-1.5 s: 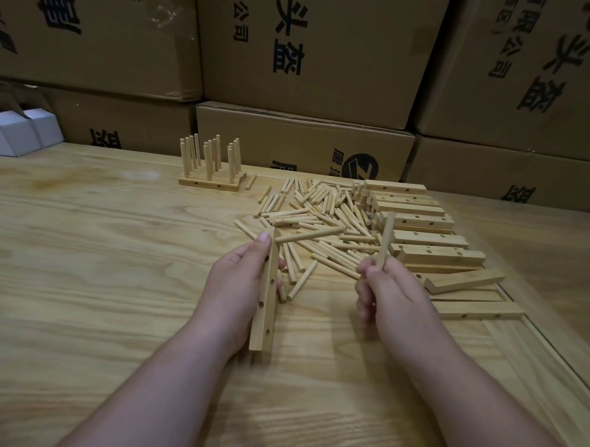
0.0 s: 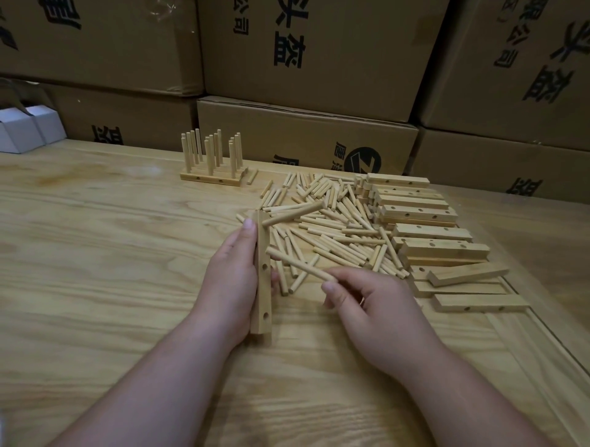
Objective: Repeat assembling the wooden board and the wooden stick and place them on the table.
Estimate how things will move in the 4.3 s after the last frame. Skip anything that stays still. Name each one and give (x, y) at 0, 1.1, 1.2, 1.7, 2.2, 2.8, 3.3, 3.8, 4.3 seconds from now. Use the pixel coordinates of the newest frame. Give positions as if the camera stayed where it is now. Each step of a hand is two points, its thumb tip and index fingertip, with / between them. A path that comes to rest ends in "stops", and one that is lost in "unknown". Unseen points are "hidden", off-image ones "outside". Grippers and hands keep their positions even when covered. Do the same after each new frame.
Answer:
wooden bar with holes and a fitted peg: (262, 273) (265, 275) (269, 278) (272, 279) (277, 282) (274, 286) (279, 292) (274, 271) (258, 254)
thin wooden dowel: (301, 265) (308, 273) (312, 272) (348, 270) (308, 291) (313, 291) (317, 298) (314, 268) (290, 240)
left hand: (248, 217)/(276, 228) (257, 218)/(280, 227) (263, 220)/(285, 231) (264, 218)/(289, 231) (272, 224)/(293, 239) (279, 226)/(289, 259) (292, 232)/(298, 264) (272, 228)/(297, 242) (247, 222)/(277, 234)
right hand: (326, 286)/(318, 283) (329, 282)/(322, 270) (324, 278)/(321, 263) (327, 261)/(320, 268) (298, 289)/(291, 277) (299, 297)/(300, 292) (299, 292)/(291, 298) (317, 278)/(316, 272) (301, 283)/(297, 249)

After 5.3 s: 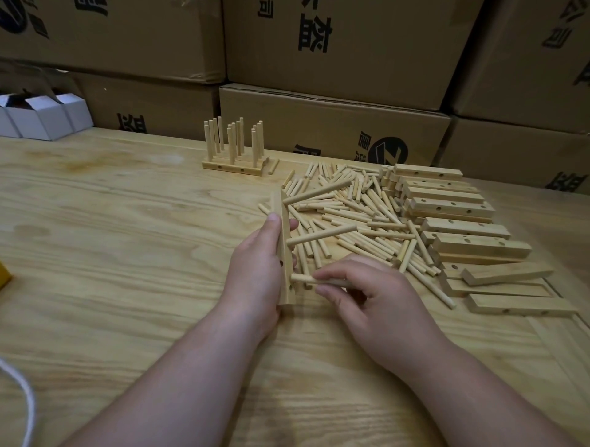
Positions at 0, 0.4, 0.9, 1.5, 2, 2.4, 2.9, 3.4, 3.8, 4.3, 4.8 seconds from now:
wooden bar with holes and a fitted peg: (283, 247) (281, 246) (281, 246) (268, 239) (297, 234) (254, 181) (223, 188) (226, 176) (225, 170) stops
thin wooden dowel: (322, 235) (320, 238) (320, 237) (301, 220) (323, 201) (269, 148) (225, 166) (229, 155) (228, 150) stops
thin wooden dowel: (325, 281) (325, 291) (327, 285) (316, 263) (359, 234) (306, 165) (252, 171) (254, 157) (253, 153) stops
left hand: (271, 212)/(303, 221) (269, 210)/(300, 218) (269, 209)/(299, 215) (250, 205)/(280, 209) (284, 213)/(301, 208) (256, 215)/(275, 210) (258, 222)/(277, 211) (257, 220)/(286, 213) (259, 224)/(286, 218) (263, 215)/(282, 216) (293, 217)/(285, 242)
right hand: (321, 288)/(314, 276) (316, 294)/(306, 283) (308, 301)/(325, 244) (358, 258)/(343, 251) (328, 275)/(340, 269) (291, 201)/(294, 198) (251, 192)/(255, 193) (253, 173)/(259, 179) (249, 169)/(257, 177) (266, 172)/(274, 185) (383, 268)/(392, 292)

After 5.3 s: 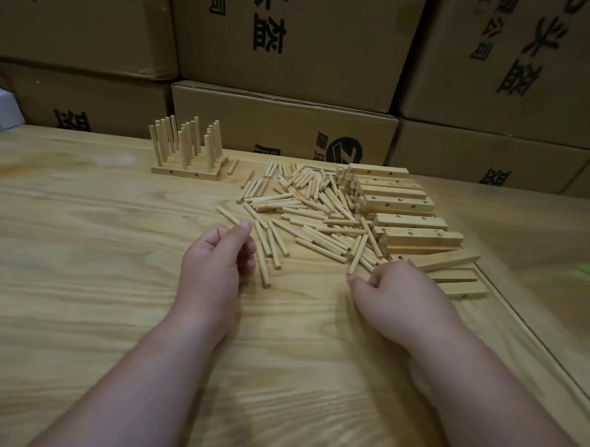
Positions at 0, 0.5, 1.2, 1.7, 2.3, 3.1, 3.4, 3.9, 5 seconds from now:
wooden bar with holes: (441, 291) (336, 295) (293, 282) (301, 252) (247, 260) (262, 264) (256, 277) (255, 289) (251, 289)
pale wooden dowel: hidden hidden hidden hidden (341, 273) (330, 252) (316, 245) (311, 251) (309, 253)
left hand: (248, 221)/(238, 247) (242, 219)/(242, 238) (257, 223)/(247, 213) (286, 247)/(287, 234) (241, 226)/(263, 239) (270, 230)/(260, 226) (261, 232)/(262, 224) (269, 232)/(279, 228) (279, 239)/(278, 232)
right hand: (350, 274)/(371, 299) (321, 283)/(311, 270) (297, 289)/(287, 274) (305, 260)/(306, 248) (325, 273)/(315, 253) (317, 246)/(316, 247) (313, 253)/(302, 229) (310, 260)/(303, 246) (311, 254)/(304, 246)

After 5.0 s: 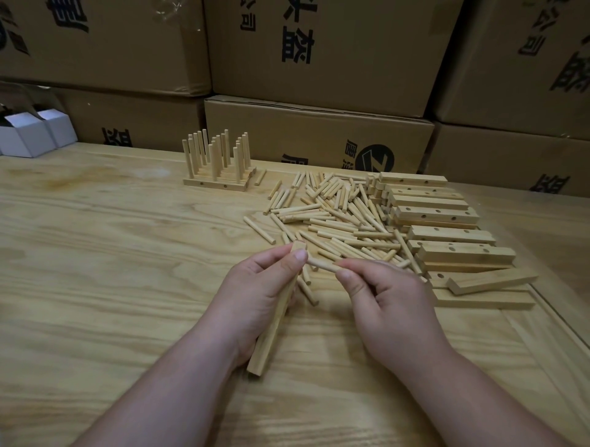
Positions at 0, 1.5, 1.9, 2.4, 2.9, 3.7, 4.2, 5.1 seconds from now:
wooden bar with holes: (277, 311) (257, 265) (272, 271) (276, 278) (280, 282) (255, 268) (256, 269) (265, 273)
pale wooden dowel: (339, 270) (293, 212) (321, 223) (327, 233) (334, 244) (277, 204) (280, 203) (313, 231)
thin wooden dowel: hidden (315, 270) (318, 280) (319, 282) (322, 292) (289, 247) (292, 247) (305, 281)
thin wooden dowel: hidden hidden hidden hidden hidden (377, 280) (301, 309) (298, 322)
left hand: (306, 255)/(306, 247) (242, 216)/(268, 234) (267, 223)/(289, 255) (275, 225)/(292, 261) (288, 239)/(305, 256) (236, 221)/(269, 225) (238, 220)/(271, 222) (264, 223)/(283, 256)
right hand: (341, 272)/(333, 262) (325, 280)/(322, 275) (321, 288)/(318, 278) (321, 283)/(319, 268) (324, 288)/(316, 284) (377, 282)/(365, 272) (303, 316)/(293, 303) (290, 317)/(285, 322)

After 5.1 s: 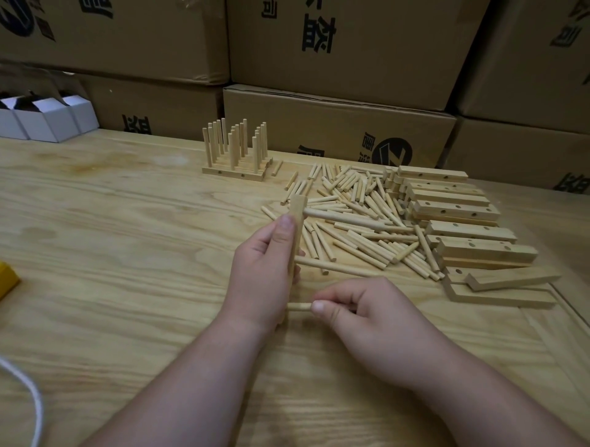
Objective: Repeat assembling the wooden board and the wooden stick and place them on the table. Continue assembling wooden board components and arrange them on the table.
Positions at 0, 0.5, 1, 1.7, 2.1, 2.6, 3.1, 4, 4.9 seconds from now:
wooden bar with holes: (291, 259) (276, 246) (268, 247) (211, 213) (231, 186) (228, 178) stops
pale wooden dowel: (344, 218) (317, 196) (304, 194) (171, 173) (204, 156) (205, 150) stops
thin wooden dowel: (336, 267) (319, 245) (310, 242) (212, 172) (229, 158) (229, 154) stops
thin wooden dowel: (324, 307) (318, 286) (316, 286) (249, 174) (254, 161) stops
left hand: (288, 212)/(306, 244) (263, 204)/(288, 230) (246, 208)/(271, 236) (178, 211)/(187, 205) (191, 225)/(189, 214) (203, 221)/(211, 205) (237, 209)/(257, 220) unknown
right hand: (311, 304)/(306, 309) (324, 284)/(313, 283) (320, 283)/(310, 284) (247, 212)/(248, 206) (252, 183)/(258, 181) (256, 178)/(261, 183) (278, 218)/(282, 226) unknown

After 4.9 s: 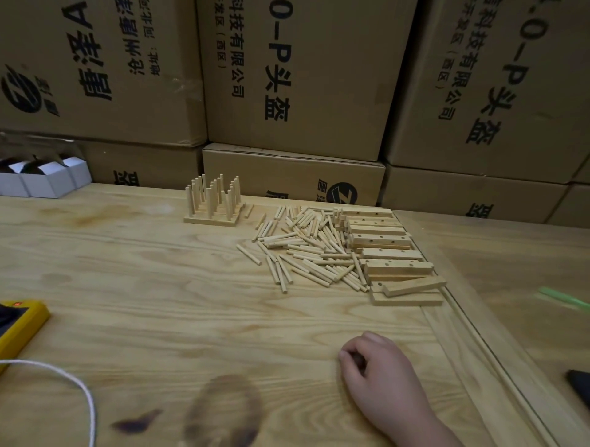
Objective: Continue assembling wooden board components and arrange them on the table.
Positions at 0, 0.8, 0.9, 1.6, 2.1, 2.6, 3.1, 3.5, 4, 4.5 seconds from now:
wooden bar with holes: (414, 286) (414, 286) (414, 286) (359, 282) (311, 278) (243, 290) (247, 290) (255, 285) (266, 274) (223, 281)
bunch of three wooden dowels: (279, 272) (279, 272) (279, 272) (279, 272) (279, 272) (279, 272) (285, 268) (314, 266) (331, 259) (324, 265)

